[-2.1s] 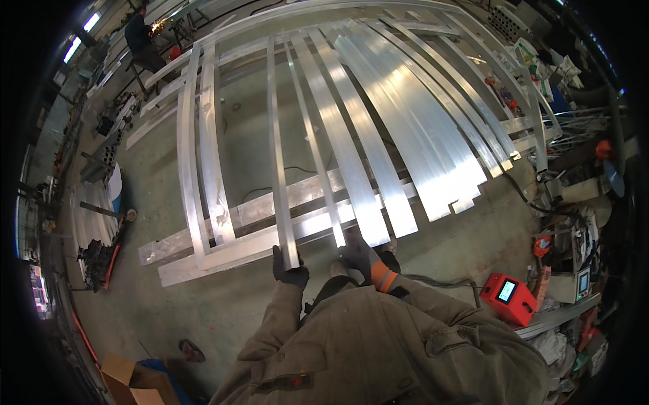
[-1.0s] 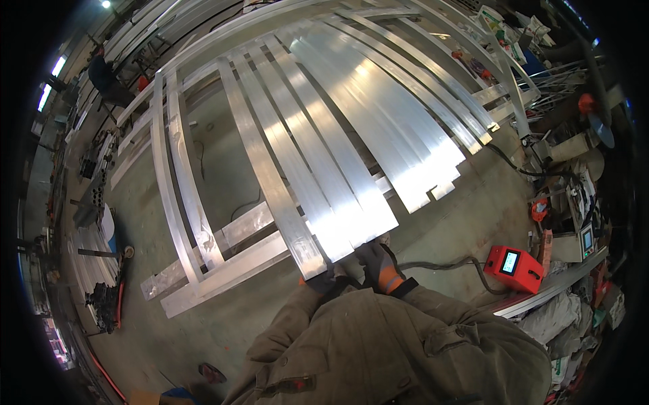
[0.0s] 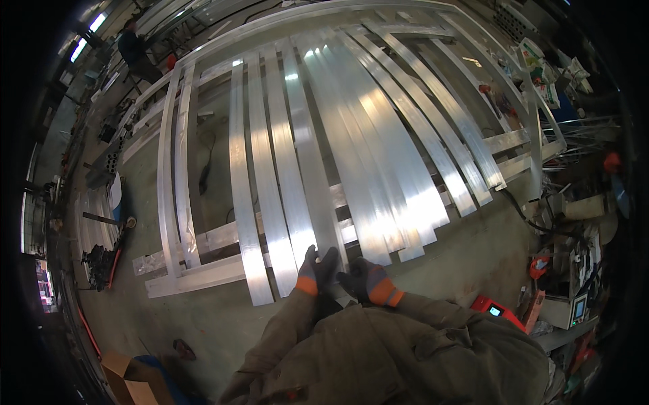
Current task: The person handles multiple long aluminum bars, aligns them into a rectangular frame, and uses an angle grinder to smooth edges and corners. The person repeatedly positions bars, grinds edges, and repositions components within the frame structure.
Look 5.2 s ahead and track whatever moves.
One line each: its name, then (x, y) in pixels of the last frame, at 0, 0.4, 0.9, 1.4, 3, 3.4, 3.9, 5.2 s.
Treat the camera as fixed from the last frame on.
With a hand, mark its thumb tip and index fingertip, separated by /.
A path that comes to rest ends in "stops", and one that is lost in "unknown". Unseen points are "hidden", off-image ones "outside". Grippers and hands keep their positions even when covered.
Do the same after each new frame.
long aluminum bar: (313, 172) (298, 157) (287, 120) (343, 140) (519, 130) (556, 151) (564, 157) (539, 179)
left hand: (331, 255)/(319, 250) (323, 254)/(297, 248) (300, 318)/(262, 308) (278, 338)/(265, 328) (483, 243)/(468, 217) (529, 216)/(522, 198) (530, 233)/(526, 208) (523, 296)/(510, 296)
right hand: (338, 276)/(351, 272) (336, 273)/(336, 266) (348, 166)/(352, 152) (408, 79)/(409, 76) (526, 256)/(522, 250) (541, 268)/(538, 266) (558, 234)/(554, 232) (543, 203)/(534, 196)

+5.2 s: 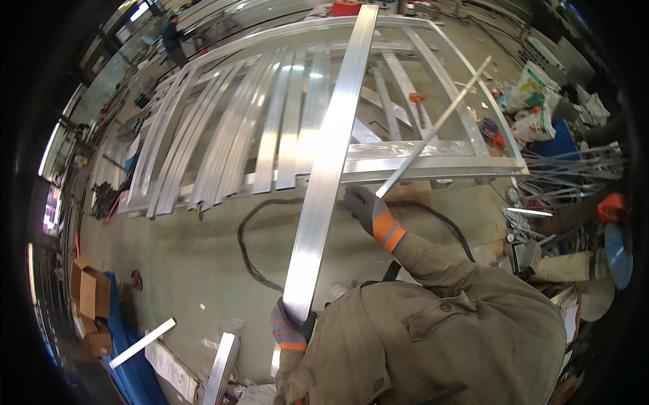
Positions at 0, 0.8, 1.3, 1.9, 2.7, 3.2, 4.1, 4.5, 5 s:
long aluminum bar: (329, 162) (259, 173) (257, 162) (270, 149) (284, 156) (286, 146) (363, 113) (392, 112) (423, 111)
left hand: (314, 313)/(286, 298) (271, 319)/(239, 310) (266, 313)/(233, 304) (276, 301)/(246, 288) (255, 264)/(288, 257) (278, 244)/(264, 234) (329, 204)/(308, 187) (352, 189)/(343, 183) (380, 181)/(366, 165)
right hand: (348, 197)/(347, 191) (263, 159)/(261, 136) (261, 149)/(256, 132) (298, 164)/(296, 164) (308, 234)/(311, 240) (318, 227)/(318, 231) (365, 198)/(362, 203) (386, 207)/(382, 213) (412, 182)/(405, 185)

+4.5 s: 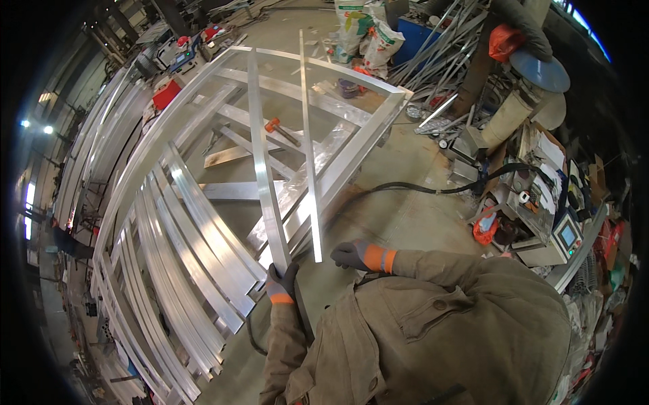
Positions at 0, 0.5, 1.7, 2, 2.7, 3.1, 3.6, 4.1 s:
long aluminum bar: (263, 172) (284, 145) (318, 120) (324, 126) (327, 143) (329, 131) (343, 85) (268, 127)
left hand: (295, 265)/(284, 264) (308, 240)/(285, 235) (339, 189)/(309, 179) (341, 195)/(316, 181) (340, 201)/(320, 192) (344, 227)/(328, 224) (345, 197)/(316, 188) (203, 189)/(143, 166)
right hand: (332, 256)/(335, 259) (331, 215)/(329, 220) (327, 156)/(332, 158) (325, 152)/(329, 159) (324, 157)/(323, 162) (326, 165)/(323, 165) (340, 93)/(338, 71) (370, 102)/(360, 75)

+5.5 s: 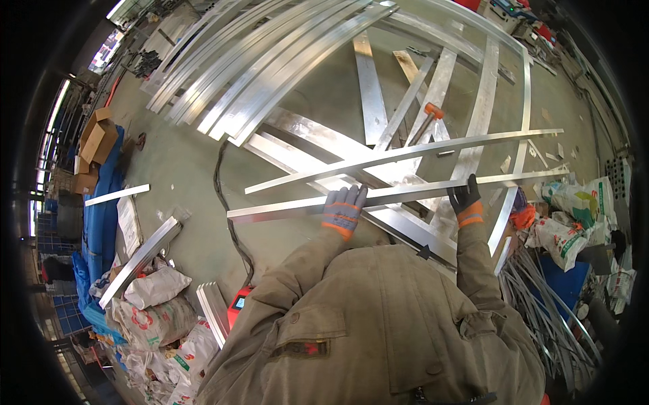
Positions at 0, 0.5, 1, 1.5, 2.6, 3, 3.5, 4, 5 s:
long aluminum bar: (401, 193) (390, 177) (389, 174) (375, 170) (192, 182) (147, 182) (132, 174) (116, 146) (124, 99)
long aluminum bar: (401, 154) (390, 156) (397, 158) (385, 160) (239, 168) (178, 176) (162, 172) (145, 148) (147, 105)
left hand: (359, 207)/(363, 187) (336, 197)/(326, 163) (324, 183)/(325, 168) (324, 190)/(320, 177) (175, 223)/(161, 217) (140, 223)/(129, 225) (133, 215)/(124, 218) (111, 188)/(104, 182) (117, 108)/(117, 99)
right hand: (476, 178)/(468, 176) (475, 163)/(469, 157) (470, 147)/(462, 142) (466, 141)/(459, 139) (247, 85)/(243, 88) (166, 108)/(164, 110) (141, 115)/(139, 122) (125, 113)/(126, 116) (129, 93)/(132, 93)

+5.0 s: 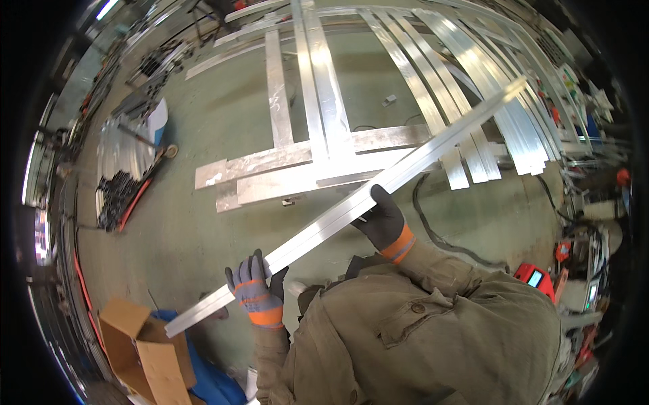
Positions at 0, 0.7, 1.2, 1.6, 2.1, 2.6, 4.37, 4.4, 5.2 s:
long aluminum bar: (335, 222) (275, 205) (229, 193) (183, 175) (187, 136) (214, 103) (229, 81) (228, 82) (234, 135)
long aluminum bar: (332, 216) (275, 201) (230, 190) (183, 171) (188, 134) (216, 102) (231, 80) (230, 81) (235, 134)
black angle grinder with green label: hidden (283, 113) (283, 113) (283, 113) (283, 113) (283, 113) (282, 112) (281, 111) (163, 90)
left hand: (283, 271)/(257, 252) (210, 199)/(205, 176) (175, 185)/(173, 166) (143, 161)/(144, 145) (166, 113)/(172, 100) (199, 80)/(206, 73) (217, 62)/(225, 54) (218, 62)/(226, 55) (195, 90)/(210, 94)
right hand: (375, 189)/(360, 188) (300, 199)/(291, 194) (232, 188)/(236, 184) (175, 170)/(178, 168) (190, 141)/(193, 141) (211, 115)/(211, 112) (279, 121)/(284, 124) (277, 120)/(281, 124) (165, 104)/(169, 102)

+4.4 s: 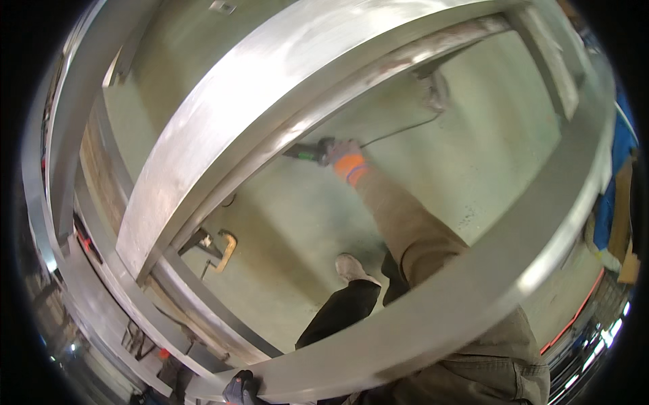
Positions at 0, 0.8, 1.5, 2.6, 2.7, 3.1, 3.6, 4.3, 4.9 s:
long aluminum bar: (467, 299) (586, 103) (586, 103) (586, 103) (586, 103) (549, 103) (561, 106) (567, 111) (577, 106)
long aluminum bar: (464, 292) (588, 96) (588, 96) (588, 96) (588, 96) (552, 95) (563, 99) (568, 98) (579, 98)
left hand: (281, 383)/(247, 376) (438, 389)/(471, 337) unknown
right hand: (330, 158)/(333, 149) (550, 403)/(559, 401) unknown

